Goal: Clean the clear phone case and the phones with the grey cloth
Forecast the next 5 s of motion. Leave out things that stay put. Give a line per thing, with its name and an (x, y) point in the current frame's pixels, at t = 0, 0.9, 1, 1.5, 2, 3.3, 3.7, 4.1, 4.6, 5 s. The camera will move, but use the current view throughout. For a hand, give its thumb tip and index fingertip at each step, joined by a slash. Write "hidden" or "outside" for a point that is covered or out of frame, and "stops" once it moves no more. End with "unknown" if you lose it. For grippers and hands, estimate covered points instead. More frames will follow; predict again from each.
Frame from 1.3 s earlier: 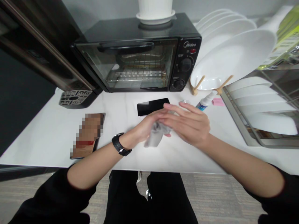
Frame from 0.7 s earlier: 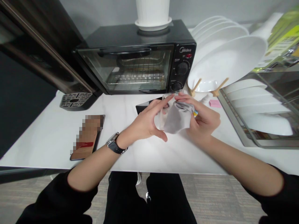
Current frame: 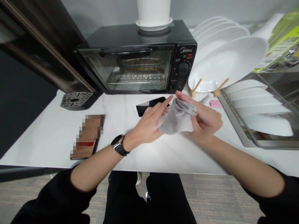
clear phone case: (165, 121) (167, 112) (168, 113) (168, 111) (165, 112) hidden (168, 115) (167, 116) stops
grey cloth: (178, 117) (203, 108) (202, 102) (175, 105) (171, 111) (167, 120) (168, 108) (167, 118) (170, 110) (168, 118)
left hand: (174, 128)/(173, 98) (178, 128)/(170, 104) (178, 129)/(170, 105) (168, 122)/(171, 103) (168, 120)/(171, 114) (170, 124)/(171, 117) (171, 121)/(171, 114) (170, 124)/(172, 112) stops
right hand: (185, 113)/(181, 98) (213, 99)/(202, 91) (208, 95)/(208, 79) (177, 111)/(168, 92) (175, 119)/(165, 100) (168, 139)/(160, 110) (168, 128)/(163, 96) (166, 152)/(158, 109) (167, 136)/(164, 95) (165, 149)/(159, 107)

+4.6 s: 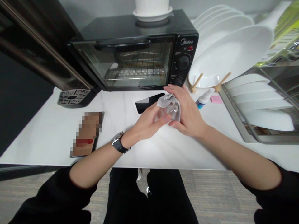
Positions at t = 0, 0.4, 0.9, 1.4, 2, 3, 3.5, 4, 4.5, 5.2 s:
clear phone case: (167, 113) (167, 114) (167, 116) (167, 112) (166, 115) (168, 114) (167, 119) (165, 116) (161, 123) (158, 125)
grey cloth: (170, 105) (168, 114) (169, 113) (170, 105) (168, 112) (170, 110) (176, 112) (194, 104) (170, 103) (164, 109)
left hand: (171, 117)/(172, 108) (171, 119)/(173, 106) (172, 119)/(173, 109) (172, 116)/(173, 109) (171, 119)/(173, 109) (173, 120)/(173, 114) (175, 117)/(176, 111) (170, 113)/(162, 113) (161, 98)/(172, 101) (158, 96)/(170, 97)
right hand: (167, 132)/(163, 90) (165, 146)/(159, 103) (166, 143)/(161, 100) (165, 130)/(164, 92) (164, 141)/(160, 100) (169, 139)/(161, 98) (183, 118)/(171, 111) (163, 118)/(160, 101) (172, 106)/(161, 99) (161, 118)/(152, 116)

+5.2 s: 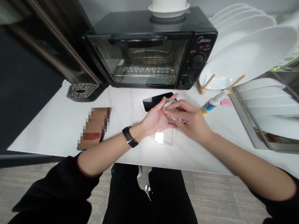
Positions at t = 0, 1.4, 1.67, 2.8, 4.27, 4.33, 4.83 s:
grey cloth: (174, 108) (183, 125) (184, 106) (179, 111) (168, 137) (165, 145) (184, 111)
left hand: (167, 95)/(178, 97) (167, 96)/(180, 96) (168, 98)/(185, 103) (168, 98)/(183, 100) (170, 97)/(180, 97) (170, 96)/(180, 96) (168, 97)/(183, 99)
right hand: (170, 117)/(161, 115) (177, 126)/(176, 131) (176, 107)/(174, 107) (170, 112)/(169, 110) (159, 138)/(160, 141) (160, 144)/(161, 150) (178, 112)/(175, 113)

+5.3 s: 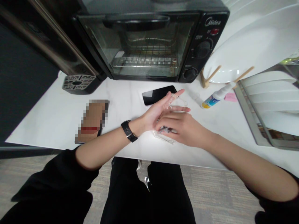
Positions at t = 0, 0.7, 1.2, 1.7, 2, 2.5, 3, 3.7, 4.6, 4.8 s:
grey cloth: (168, 130) (188, 100) (166, 140) (187, 105) (176, 106) (173, 140) (190, 98) (179, 136) (168, 131) (171, 136)
left hand: (173, 91)/(184, 91) (169, 90)/(186, 96) (173, 91)/(184, 92) (169, 91)/(186, 95) (170, 93)/(187, 97) (173, 91)/(183, 91) (170, 90)/(184, 95) (173, 91)/(184, 93) (173, 91)/(183, 92) (172, 90)/(182, 91)
right hand: (158, 131)/(157, 134) (179, 102)/(177, 101) (160, 138)/(161, 144) (180, 107)/(177, 108) (170, 107)/(171, 106) (166, 144)/(167, 148) (182, 99)/(180, 98) (172, 136)/(172, 141) (162, 130)/(161, 135) (165, 139)/(167, 143)

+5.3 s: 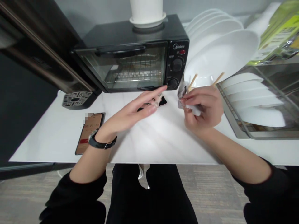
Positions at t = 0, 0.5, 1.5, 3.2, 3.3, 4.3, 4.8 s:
clear phone case: (155, 103) (174, 129) (163, 131) stops
grey cloth: (186, 100) (182, 99) (178, 97) (155, 123) (154, 128) (150, 111) (160, 98)
pink phone with black screen: (152, 104) (152, 104) (159, 114) (162, 115) (161, 112) (158, 109) (152, 104)
left hand: (158, 105)/(166, 89) (180, 129)/(175, 110) (157, 100)/(173, 105) (159, 105)/(164, 109) (158, 104)/(166, 106) (152, 100)/(168, 97) (144, 96)/(156, 91)
right hand: (185, 102)/(181, 103) (181, 104)/(176, 102) (176, 100)/(172, 100) (153, 124)/(147, 123) (154, 126)/(146, 128) (153, 126)/(140, 118) (160, 114)/(150, 104)

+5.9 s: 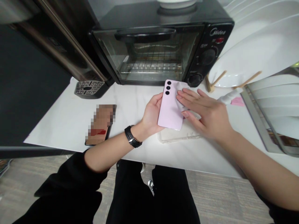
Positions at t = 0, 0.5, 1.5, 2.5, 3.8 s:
grey cloth: (182, 96) (171, 104) (170, 105) (175, 102) (183, 105)
pink phone with black screen: (172, 105) (173, 105) (174, 107) (175, 111) (166, 97)
right hand: (182, 113)/(174, 98) (171, 129)/(164, 108) (169, 134)/(160, 111) (170, 133)/(164, 104) (180, 126)/(170, 112)

